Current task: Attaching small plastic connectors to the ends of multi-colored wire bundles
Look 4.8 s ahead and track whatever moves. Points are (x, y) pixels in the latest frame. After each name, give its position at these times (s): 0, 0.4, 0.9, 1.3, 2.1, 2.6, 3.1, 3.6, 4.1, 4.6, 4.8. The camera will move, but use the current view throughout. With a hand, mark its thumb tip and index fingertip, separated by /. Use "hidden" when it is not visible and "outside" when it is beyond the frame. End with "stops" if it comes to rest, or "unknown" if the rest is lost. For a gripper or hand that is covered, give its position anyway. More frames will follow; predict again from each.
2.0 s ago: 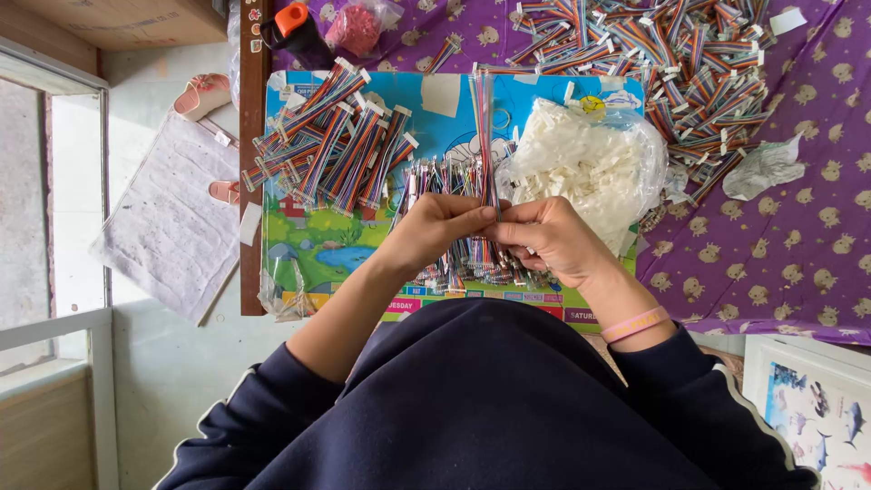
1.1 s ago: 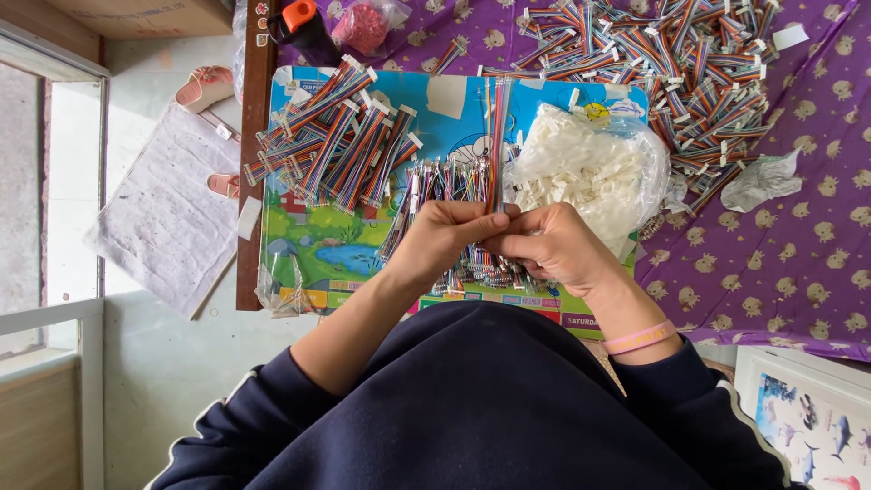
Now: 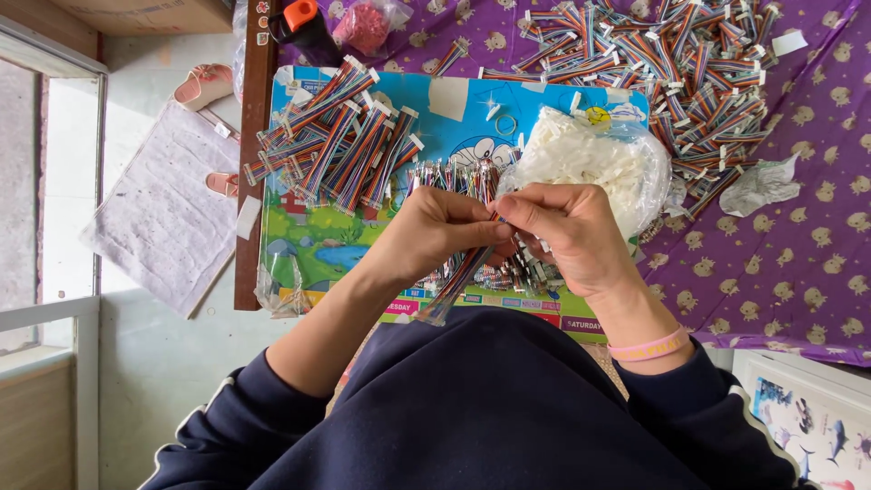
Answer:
multi-colored wire bundle: (467, 268) (461, 264) (451, 273) (433, 271) (430, 271) stops
handful of white plastic connectors: (543, 244) (541, 251) (550, 270) (566, 266) (571, 271) (570, 273) (567, 275) stops
left hand: (511, 232)/(511, 237) (503, 226)/(510, 233) (502, 256)/(505, 257) (489, 262)/(492, 263) (488, 266)/(493, 264) (488, 269)/(491, 265) (484, 261)/(487, 262) (480, 265)/(481, 265) (483, 268)/(485, 267) (484, 257)/(484, 261) (486, 260)/(486, 265)
right hand: (503, 202)/(498, 210) (509, 198)/(503, 207) (512, 242)/(491, 219) (525, 243)/(508, 235) (526, 250)/(514, 233) (523, 254)/(508, 237) (516, 248)/(505, 235) stops

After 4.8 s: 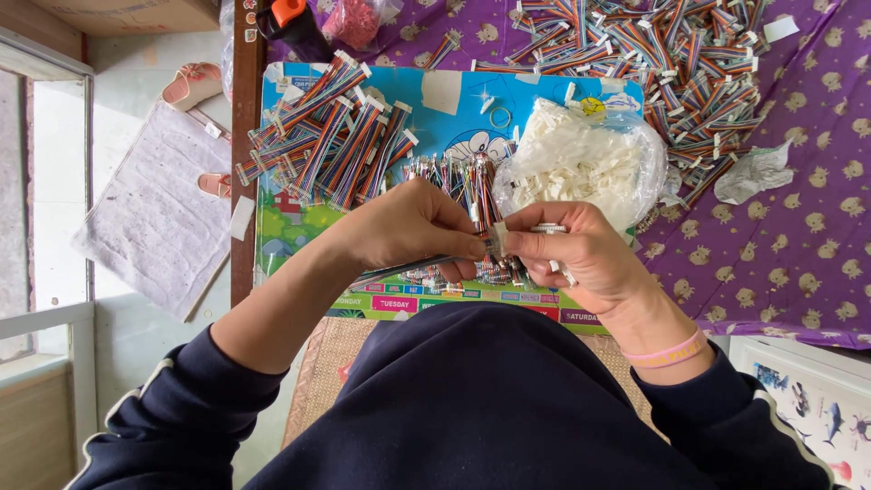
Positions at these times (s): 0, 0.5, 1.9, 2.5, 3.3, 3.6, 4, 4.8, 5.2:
multi-colored wire bundle: (425, 261) (428, 257) (421, 261) (504, 152) (485, 216) (484, 288) (484, 302) (483, 314) (481, 306)
handful of white plastic connectors: (561, 269) hidden (572, 257) (542, 260) (565, 265) (575, 266) (560, 279) (560, 287) (560, 290)
left hand: (483, 253)/(483, 259) (481, 245)/(479, 258) (484, 234)/(485, 248) (512, 206)/(512, 219) (463, 145)/(478, 155) (530, 236)/(524, 252) (531, 267)/(527, 281) (529, 280)/(525, 288) (528, 267)/(527, 274)
right hand: (506, 241)/(498, 233) (496, 241)/(495, 233) (534, 227)/(516, 206) (503, 226)/(504, 232) (511, 285)/(514, 284) (541, 223)/(530, 238) (535, 232)/(524, 234) (526, 240)/(516, 260) (522, 233)/(520, 255)

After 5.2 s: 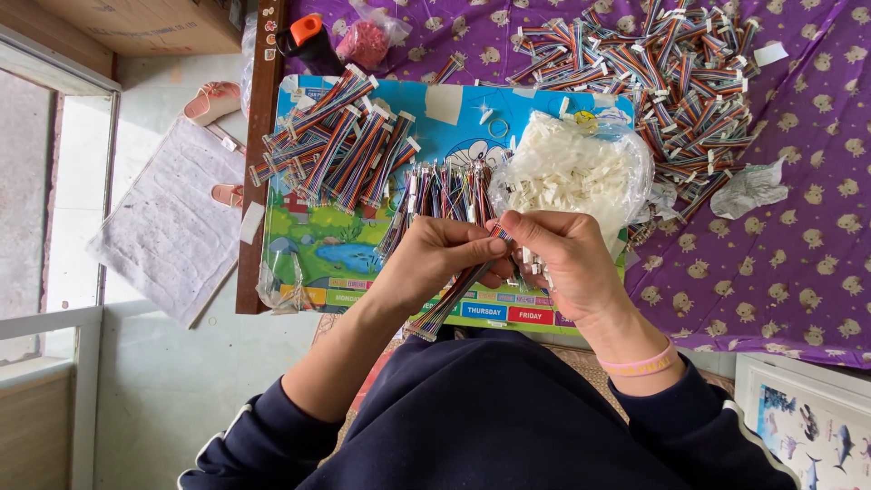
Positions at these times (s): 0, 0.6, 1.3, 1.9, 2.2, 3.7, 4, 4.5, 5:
multi-colored wire bundle: (463, 283) (446, 279) (426, 264) (420, 263) (420, 266) (423, 273) (428, 261) (426, 251) (428, 247)
handful of white plastic connectors: (538, 268) (545, 269) (560, 262) (552, 269) (550, 274) (546, 286) (543, 285) (540, 280) (536, 276)
small white plastic connector: hidden hidden (503, 237) (499, 247) (499, 251) (495, 260) (497, 250) (491, 241) (495, 235)
left hand: (506, 245)/(507, 254) (498, 259)/(501, 265) (484, 261)/(487, 260) (476, 266)/(479, 267) (474, 267)/(477, 269) (475, 270)/(478, 275) (482, 262)/(483, 274) (475, 251)/(476, 268) (471, 243)/(465, 262)
right hand: (502, 215)/(500, 236) (511, 248)/(482, 221) (515, 241)/(501, 229) (509, 250)/(497, 239) (506, 254)/(494, 243) (499, 264)/(494, 253) (499, 254)/(496, 247) (491, 249)/(492, 240) (499, 241)/(496, 234)

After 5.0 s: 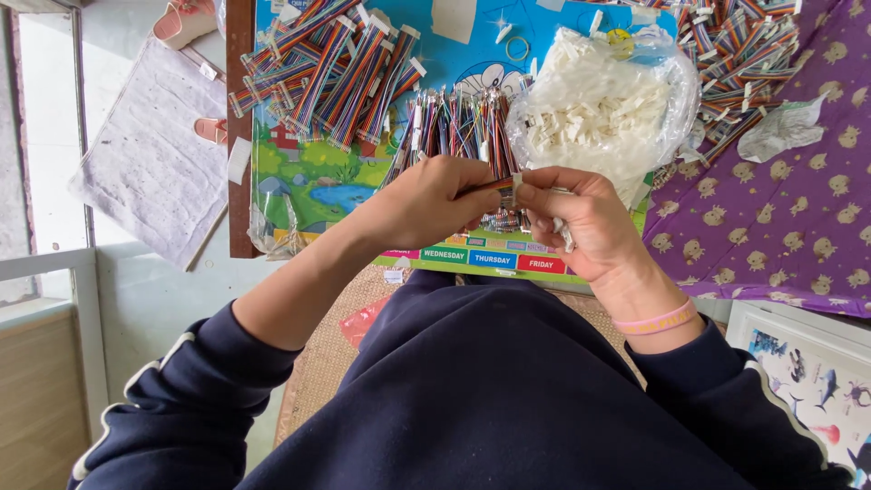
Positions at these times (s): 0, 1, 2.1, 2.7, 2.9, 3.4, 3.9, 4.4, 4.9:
multi-colored wire bundle: (442, 199) (437, 205) (433, 207) (346, 138) stops
multi-colored wire bundle: hidden hidden hidden hidden hidden (519, 145) (487, 126) (473, 158) (491, 243)
handful of white plastic connectors: (562, 233) (559, 237) (562, 246) (579, 200) (545, 218) (524, 233) (538, 252) (546, 269) (570, 223)
small white plastic connector: (517, 185) (513, 186) (516, 195) (401, 124) (401, 124) hidden hidden hidden hidden
left hand: (493, 195)/(484, 217) (496, 197)/(485, 217) (494, 196)/(483, 210) (400, 173)/(384, 176) (402, 174)/(389, 184) (494, 206)/(485, 201) (519, 196)/(518, 219) (491, 139)/(499, 160) (540, 204)/(532, 216)
right hand: (521, 192)/(518, 184) (519, 194)/(516, 186) (517, 206)/(519, 198) (565, 140)/(538, 162) (514, 168)/(497, 187) (491, 200)/(491, 212) (500, 215)/(496, 222) (499, 239)/(492, 242) (532, 163)/(525, 185)

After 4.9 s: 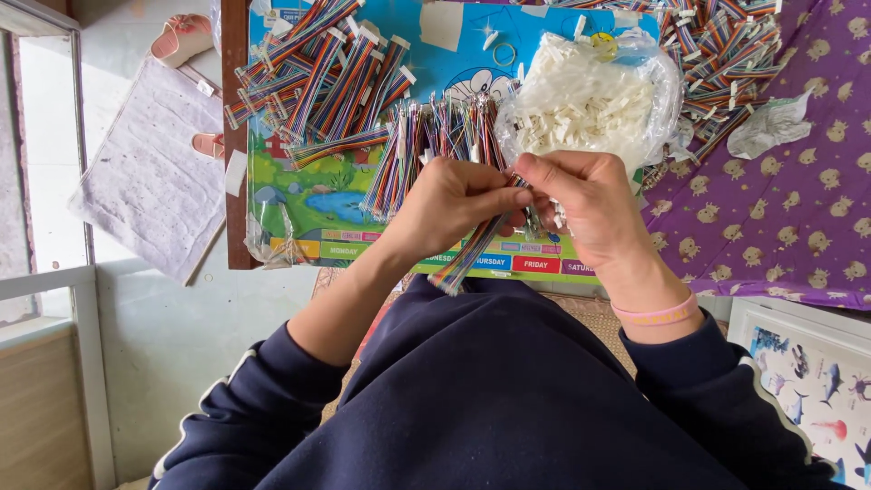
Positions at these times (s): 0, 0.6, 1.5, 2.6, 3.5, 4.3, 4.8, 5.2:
multi-colored wire bundle: (482, 238) (470, 244) (456, 248) (450, 220) (449, 245) (453, 250) (444, 243) (434, 237)
handful of white plastic connectors: (558, 216) (554, 225) (548, 208) (540, 229) (549, 250) (582, 260) (581, 256) (570, 253)
small white plastic connector: hidden hidden hidden hidden hidden (529, 227) (523, 225) (514, 216)
left hand: (527, 198)/(521, 210) (516, 205)/(517, 214) (506, 220)/(506, 226) (491, 187)/(493, 195) (501, 236)/(504, 237) (508, 253)/(511, 248) (501, 248)/(503, 246) (497, 237)/(497, 236)
right hand: (518, 159)/(513, 181) (520, 168)/(522, 190) (541, 177)/(518, 176) (510, 195)/(502, 175) (512, 204)/(498, 198) (541, 233)/(525, 220) (537, 231)/(521, 218) (524, 224)/(513, 211)

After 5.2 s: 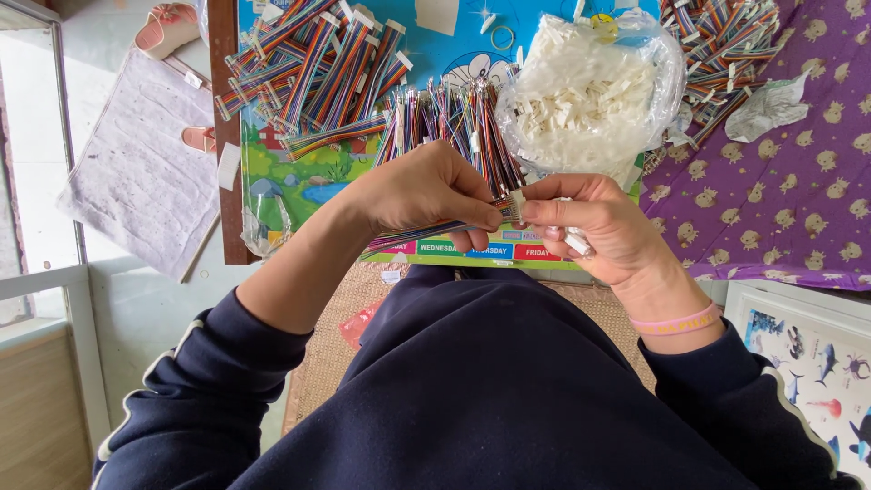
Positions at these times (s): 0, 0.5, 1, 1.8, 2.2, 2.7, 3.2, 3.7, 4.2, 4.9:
multi-colored wire bundle: (438, 229) (419, 221) (401, 211) (403, 198) (425, 181) (390, 136) (333, 112) stops
multi-colored wire bundle: hidden hidden hidden hidden hidden hidden hidden (454, 131) (476, 112) (455, 154)
handful of white plastic connectors: (576, 241) (562, 234) (537, 227) (530, 234) (541, 222) (535, 204) (538, 198) (525, 216) (532, 221) (551, 224)
small white plastic connector: (517, 206) (501, 202) (481, 190) (478, 191) (495, 169) (435, 118) (384, 75) (384, 75) (384, 75) hidden
left hand: (503, 227)/(502, 225) (484, 218)/(484, 220) (463, 203)/(465, 216) (464, 204)/(466, 224) (475, 184)/(469, 205) (434, 140)/(438, 154) (385, 171)/(372, 172) (447, 153)/(471, 176) (521, 163)/(512, 198) (479, 69)/(490, 91)
right hand: (528, 213)/(516, 200) (513, 207)/(503, 198) (490, 198)/(484, 188) (477, 200)/(479, 189) (500, 184)/(496, 174) (505, 161)/(494, 166) (513, 159)/(498, 159) (486, 181)/(472, 197) (499, 186)/(496, 202) (498, 195)/(505, 218)

